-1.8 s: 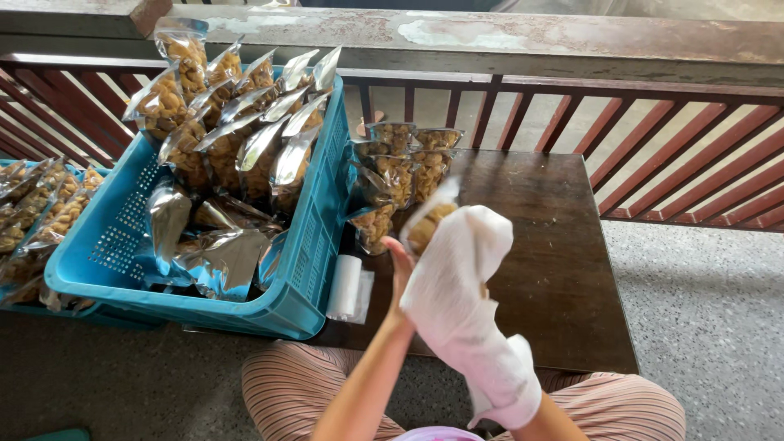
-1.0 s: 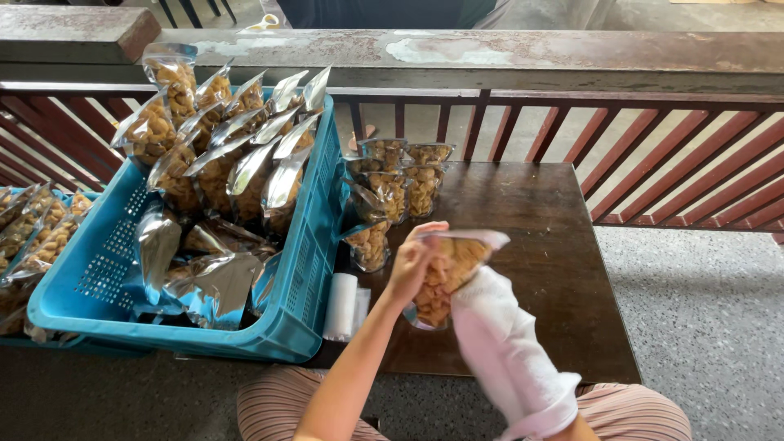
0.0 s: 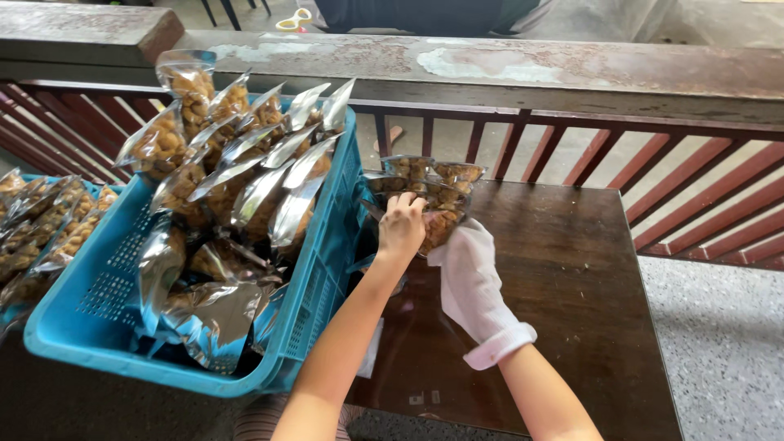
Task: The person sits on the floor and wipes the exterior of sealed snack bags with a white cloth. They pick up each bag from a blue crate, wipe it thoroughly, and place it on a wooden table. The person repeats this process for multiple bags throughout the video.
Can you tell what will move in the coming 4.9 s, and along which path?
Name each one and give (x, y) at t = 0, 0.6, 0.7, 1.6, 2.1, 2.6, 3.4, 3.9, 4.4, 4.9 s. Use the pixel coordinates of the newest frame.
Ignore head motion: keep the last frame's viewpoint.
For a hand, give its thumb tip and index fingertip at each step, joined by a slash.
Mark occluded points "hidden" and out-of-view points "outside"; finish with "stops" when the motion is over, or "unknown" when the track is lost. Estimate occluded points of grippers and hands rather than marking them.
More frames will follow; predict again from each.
white cloth: (475, 289) (406, 385) (386, 407) outside outside outside (546, 408) outside outside outside
clear and foil snack bag: (439, 228) (425, 283) stops
clear and foil snack bag: (218, 321) (218, 321) (218, 321) (392, 396) (443, 379) (431, 367) (433, 381) (427, 398) (422, 373) (426, 393)
left hand: (422, 214)/(423, 200) (252, 319)/(253, 275) (248, 312)/(247, 269) (327, 325)/(323, 312) (420, 294)/(415, 296) (435, 312)/(429, 296) (447, 340)/(458, 332) (448, 345)/(457, 333) (421, 329)/(422, 324) (437, 346)/(434, 349)
right hand: (445, 253)/(443, 245) (365, 339)/(333, 330) (322, 363)/(316, 348) outside outside/(454, 373) outside/(488, 381) (508, 416)/(499, 369) (476, 426)/(485, 371) (484, 394)/(495, 355) (467, 402)/(463, 373)

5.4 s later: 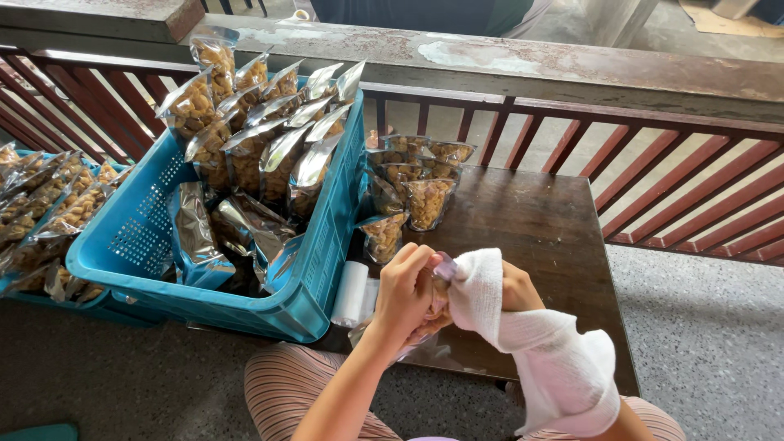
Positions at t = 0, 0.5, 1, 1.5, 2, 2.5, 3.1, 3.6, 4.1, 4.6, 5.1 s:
white cloth: (539, 343) (553, 350) (549, 350) (563, 339) (550, 340) (544, 345) (483, 327) (487, 305) (500, 304) (500, 357) (506, 324)
clear and foil snack bag: (426, 309) (433, 311) (430, 306) (427, 299) (436, 313) (434, 302) (434, 251) (429, 240) (437, 244) (443, 241) (463, 292)
left hand: (432, 257)/(436, 258) (439, 259)/(440, 262) (431, 260)/(430, 264) (415, 245)/(415, 253) (435, 266)/(439, 263) (412, 237)/(415, 243) (432, 265)/(428, 232) (425, 279)/(419, 235) (445, 292)/(425, 248) (404, 238)/(416, 241) (452, 288)/(474, 254)
right hand: (459, 297)/(454, 284) (472, 310)/(473, 296) (474, 304)/(467, 295) (499, 323)/(493, 294) (457, 297)/(460, 277) (476, 297)/(483, 277) (451, 306)/(449, 291) (444, 287)/(434, 272) (453, 286)/(436, 276) (473, 309)/(451, 303) (465, 293)/(442, 294)

